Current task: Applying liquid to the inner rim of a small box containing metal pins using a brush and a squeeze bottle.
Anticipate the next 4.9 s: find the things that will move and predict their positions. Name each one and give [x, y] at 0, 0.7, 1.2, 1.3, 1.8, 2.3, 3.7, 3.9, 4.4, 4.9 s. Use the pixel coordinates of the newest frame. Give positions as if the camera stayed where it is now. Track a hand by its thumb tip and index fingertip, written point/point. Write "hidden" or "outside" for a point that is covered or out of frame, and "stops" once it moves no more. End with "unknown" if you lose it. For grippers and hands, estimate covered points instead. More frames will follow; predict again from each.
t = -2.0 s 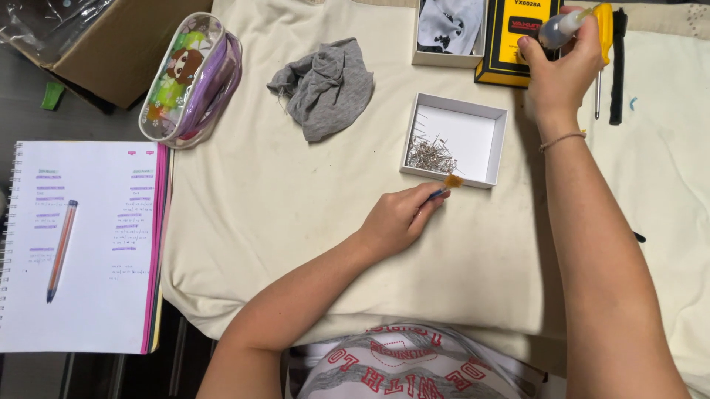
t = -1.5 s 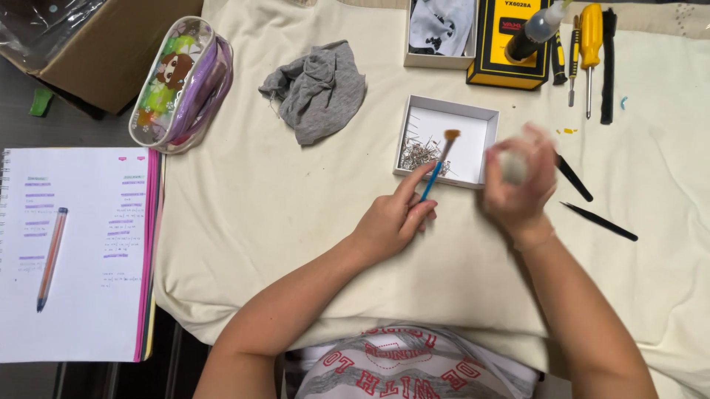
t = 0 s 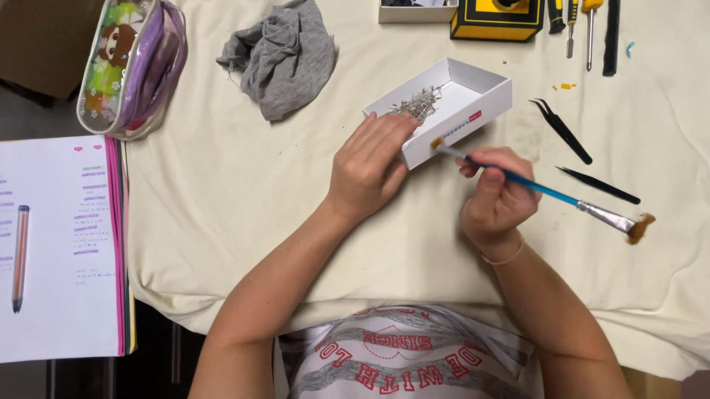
blue double-ended brush: [540, 188] [494, 208] [489, 212] [512, 197] [495, 211] [539, 182] [546, 174] [531, 184] [563, 166] [553, 172]
right hand: [494, 165]/[476, 154] [448, 180]/[439, 168] [448, 185]/[436, 171] [470, 174]/[456, 159] [451, 185]/[438, 173] [498, 152]/[480, 141] [504, 138]/[498, 142] [487, 150]/[480, 152] [525, 134]/[510, 133] [508, 137]/[495, 142]

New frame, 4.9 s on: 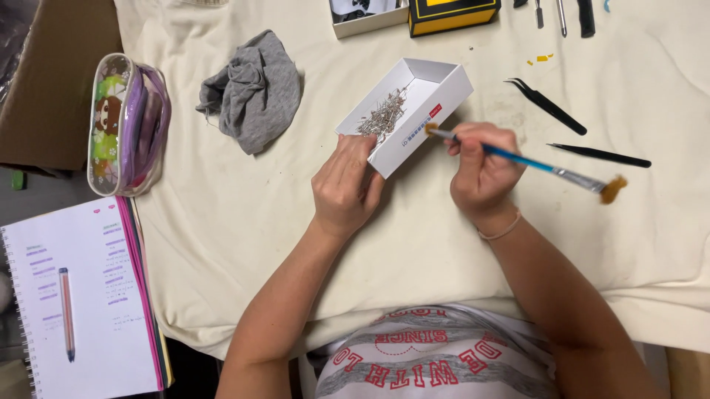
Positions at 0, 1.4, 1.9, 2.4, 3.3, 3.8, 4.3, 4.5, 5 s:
blue double-ended brush: [521, 160] [515, 149] [462, 202] [492, 186] [451, 215] [477, 198] [491, 188] [479, 193] [489, 183]
right hand: [467, 133]/[459, 138] [469, 118]/[459, 121] [411, 178]/[406, 174] [443, 162]/[433, 157] [402, 194]/[395, 182] [427, 172]/[419, 169] [442, 163]/[434, 159] [431, 167]/[424, 165] [444, 157]/[433, 154]

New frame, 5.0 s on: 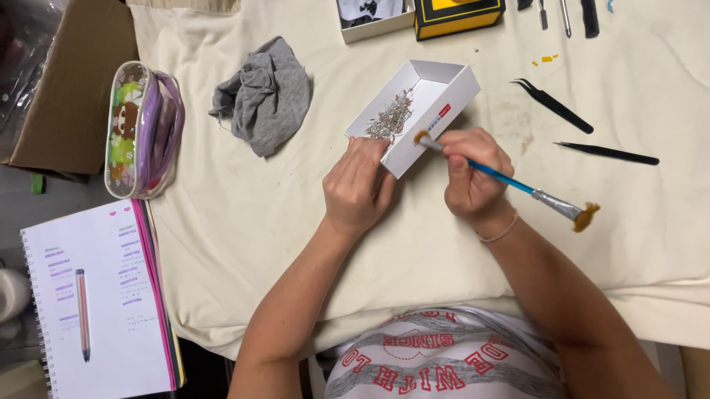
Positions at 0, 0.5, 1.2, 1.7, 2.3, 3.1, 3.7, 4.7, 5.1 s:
small white box of metal pins: [414, 116] [413, 118] [412, 117] [414, 118] [413, 117] [408, 122] [401, 121] stops
blue double-ended brush: [501, 177] [516, 161] [511, 160] [559, 121] [579, 91] [483, 166] [464, 161] [389, 107] [390, 109]
left hand: [396, 159]/[388, 138] [396, 162]/[388, 139] [398, 163]/[388, 139] [382, 165]/[388, 145] [394, 160]/[388, 138] [405, 167]/[388, 138] [430, 189]/[404, 135] [400, 97]/[404, 79] [401, 98]/[401, 77]
right hand: [456, 153]/[445, 151] [474, 135]/[459, 135] [463, 146]/[449, 142] [514, 99]/[499, 101] [542, 70]/[524, 70] [429, 175]/[464, 161] [432, 156]/[425, 158] outside outside

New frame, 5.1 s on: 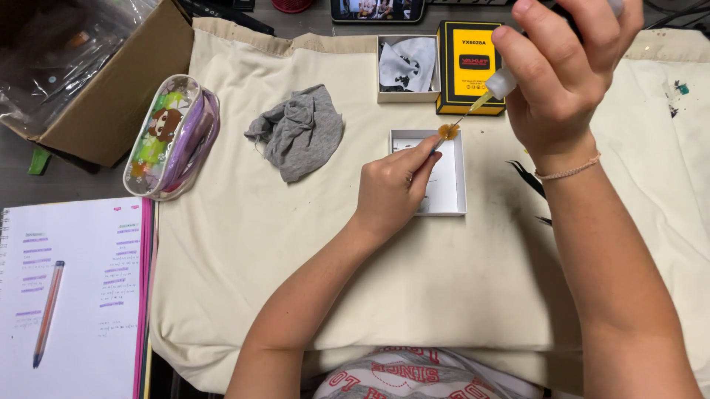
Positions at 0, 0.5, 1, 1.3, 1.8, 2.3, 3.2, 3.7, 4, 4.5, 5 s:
small white box of metal pins: [428, 173] [428, 173] [428, 173] [428, 173] [428, 174] [444, 185] stops
blue double-ended brush: [423, 162] [418, 169] [440, 168] [473, 228] [502, 243] [504, 228] [495, 281] [483, 285] [484, 289] [500, 278] [515, 262]
squeeze bottle with needle tip: [538, 55] [508, 56] [499, 82] stops
left hand: [433, 155]/[438, 139] [434, 158]/[438, 142] [454, 172]/[411, 108] [488, 225]/[469, 157] [403, 210]/[406, 202] [436, 234]/[433, 194] [431, 228]/[432, 202] stops
right hand: [523, 42]/[502, 36] [477, 67]/[508, 34] [497, 92]/[579, 67] [462, 188]/[468, 183] [477, 208]/[482, 198] [463, 209]/[500, 190] [452, 234]/[447, 234] [445, 238]/[437, 239] [446, 245]/[438, 245] [461, 234]/[455, 232] [478, 219]/[469, 218]

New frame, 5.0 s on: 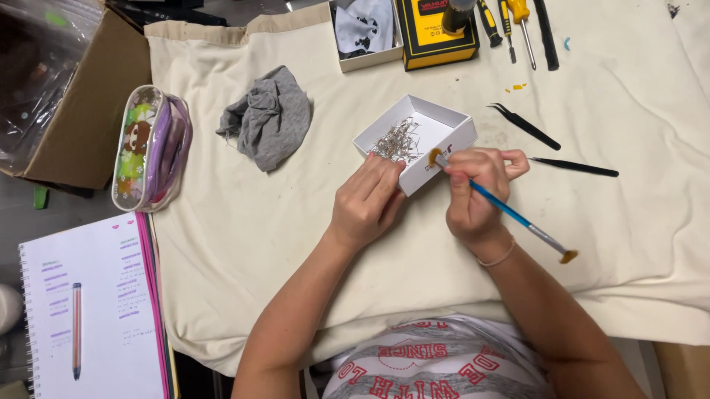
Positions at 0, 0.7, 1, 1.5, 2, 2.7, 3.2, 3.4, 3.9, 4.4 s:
blue double-ended brush: [500, 206] [507, 202] [526, 184] [549, 174] [546, 174] [492, 220] [485, 224] [531, 174] [479, 222] [550, 158]
right hand: [454, 169]/[447, 170] [456, 167]/[448, 171] [476, 148]/[468, 156] [507, 142]/[493, 152] [506, 140]/[489, 147] [446, 192]/[437, 193] [437, 195]/[432, 200] [489, 139]/[475, 145] [433, 192]/[425, 191] [507, 128]/[486, 135]

